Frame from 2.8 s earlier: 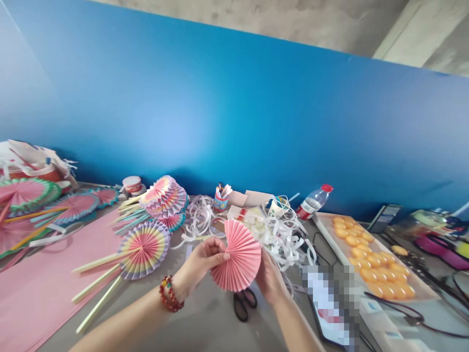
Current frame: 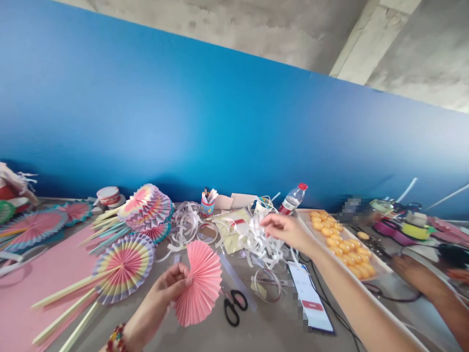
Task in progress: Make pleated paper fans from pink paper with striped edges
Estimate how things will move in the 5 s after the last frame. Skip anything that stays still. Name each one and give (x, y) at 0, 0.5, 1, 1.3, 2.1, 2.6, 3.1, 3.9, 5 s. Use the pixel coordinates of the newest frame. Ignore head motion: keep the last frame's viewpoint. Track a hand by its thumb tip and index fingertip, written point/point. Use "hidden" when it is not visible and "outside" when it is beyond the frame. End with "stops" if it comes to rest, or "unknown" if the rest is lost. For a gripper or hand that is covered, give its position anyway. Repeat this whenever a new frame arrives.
pink pleated paper fan: (199, 283) (194, 271) (198, 271) (196, 273) (196, 272) (206, 278) (209, 280) (218, 292) (216, 294)
thin pink string: hidden (228, 267) (240, 240) (259, 172) (251, 178) (225, 307) (216, 288) hidden hidden
left hand: (191, 280)/(187, 280) (188, 269)/(191, 263) (193, 270)/(194, 267) (190, 271)/(192, 269) (188, 270)/(186, 271) (197, 277)/(194, 277) (201, 281)/(196, 282) (208, 292)/(204, 289) (205, 286)/(206, 296)
right hand: (266, 229)/(264, 229) (233, 262)/(231, 261) (251, 240)/(244, 237) (274, 146)/(273, 144) (265, 168)/(264, 167) (231, 306)/(229, 306) (234, 300)/(225, 297) (215, 293)/(212, 293) (222, 299)/(218, 295)

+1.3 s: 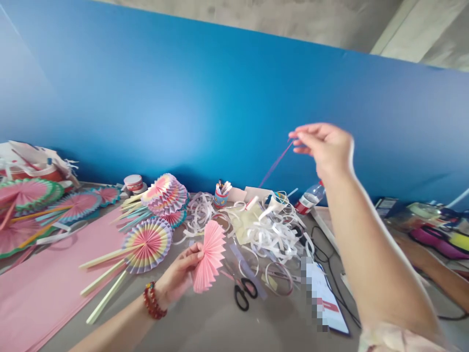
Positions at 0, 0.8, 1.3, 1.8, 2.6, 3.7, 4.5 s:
pink pleated paper fan: (210, 255) (210, 254) (219, 260) (222, 263) (230, 274) (228, 276) (232, 283)
thin pink string: (276, 163) (269, 168) (236, 288) (229, 270) hidden hidden hidden
left hand: (205, 253)/(206, 252) (203, 252)/(201, 252) (211, 259)/(208, 259) (214, 263)/(210, 263) (221, 272)/(217, 271) (218, 267)/(218, 277) (214, 260)/(217, 270)
right hand: (296, 136)/(295, 133) (285, 157)/(284, 156) (242, 288)/(240, 287) (245, 283)/(237, 279) (227, 275)/(224, 275) (233, 282)/(230, 277) (228, 274)/(227, 273)

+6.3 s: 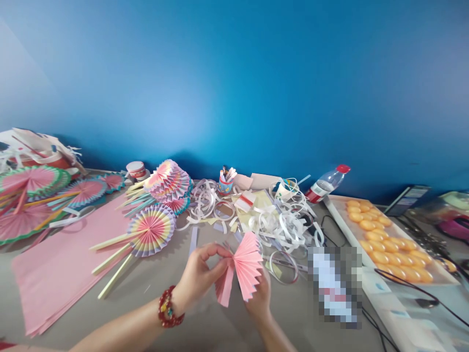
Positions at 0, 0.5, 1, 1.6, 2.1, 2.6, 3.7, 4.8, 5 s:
pink pleated paper fan: (239, 266) (237, 263) (231, 258) (236, 284) (232, 313) (232, 290) (226, 264) (214, 239) (216, 241)
thin pink string: hidden hidden hidden hidden (227, 289) (227, 273) hidden (219, 253) (220, 254)
left hand: (227, 259)/(230, 261) (225, 257)/(227, 259) (226, 254)/(223, 257) (225, 280)/(227, 282) (218, 289)/(225, 298) (216, 275)/(220, 278) (217, 262)/(222, 265) (212, 238)/(208, 244) (211, 240)/(208, 245)

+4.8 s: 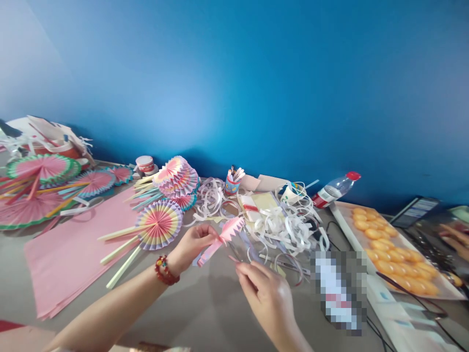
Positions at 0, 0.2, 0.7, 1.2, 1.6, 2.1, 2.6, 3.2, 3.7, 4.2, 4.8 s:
pink pleated paper fan: (224, 238) (225, 240) (234, 244) (234, 241) (234, 240) (235, 240) (239, 243) (242, 247) stops
thin pink string: (229, 251) (229, 252) (225, 261) hidden hidden hidden hidden hidden hidden hidden hidden
left hand: (222, 236)/(217, 241) (220, 238)/(217, 243) (221, 241)/(223, 244) (223, 239)/(223, 241) (225, 240)/(225, 242) (230, 239)/(227, 242) (227, 243)/(230, 244) (231, 245)/(234, 244) stops
right hand: (245, 269)/(236, 271) (245, 271)/(236, 273) (234, 275)/(226, 280) (238, 266)/(239, 275) (238, 258)/(237, 261) (241, 252)/(236, 245) (240, 255)/(238, 252) (239, 250)/(240, 249) stops

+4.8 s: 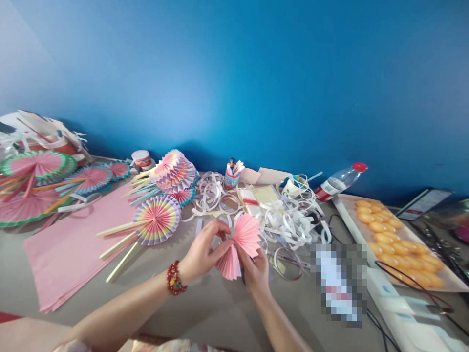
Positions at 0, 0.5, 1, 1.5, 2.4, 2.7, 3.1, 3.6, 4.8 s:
pink pleated paper fan: (239, 244) (239, 245) (240, 247) (238, 246) (236, 247) (235, 247) (234, 249) (236, 243) (224, 245)
thin pink string: hidden hidden hidden hidden hidden (228, 238) hidden hidden (228, 250)
left hand: (230, 239)/(231, 239) (230, 238)/(230, 242) (228, 246)/(231, 248) (229, 238)/(229, 234) (226, 237)/(226, 241) (224, 233)/(223, 233) (228, 245)/(228, 248) stops
right hand: (238, 246)/(238, 241) (238, 246)/(238, 238) (239, 246)/(238, 240) (238, 246)/(238, 240) (237, 247)/(236, 241) (238, 248)/(237, 242) (237, 251)/(234, 250) (236, 248)/(235, 243) (234, 249)/(232, 256)

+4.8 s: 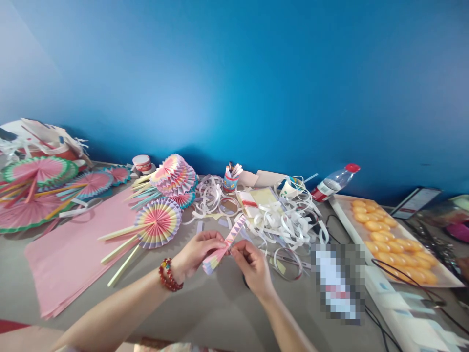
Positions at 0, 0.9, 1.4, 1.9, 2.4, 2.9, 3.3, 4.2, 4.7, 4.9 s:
pink pleated paper fan: (225, 245) (240, 302) (239, 277) (236, 244) (224, 233) (222, 257) (232, 294) (232, 236) (224, 230) (221, 232)
thin pink string: (229, 250) (234, 266) (232, 259) (231, 253) (230, 248) hidden hidden (226, 249) (231, 247) (230, 247)
left hand: (228, 242)/(228, 248) (226, 275)/(224, 282) (218, 255)/(217, 262) (219, 245)/(217, 253) (219, 233)/(216, 239) (221, 257)/(223, 258) (219, 276)/(217, 277) (215, 236)/(215, 243) (220, 230)/(216, 235) (223, 231)/(219, 235)
right hand: (234, 249)/(232, 256) (242, 257)/(243, 258) (242, 251)/(239, 256) (239, 260)/(239, 270) (244, 261)/(238, 266) (236, 258)/(235, 265) (234, 259)/(237, 261) (239, 262)/(235, 271) (243, 253)/(236, 256) (243, 254)/(236, 255)

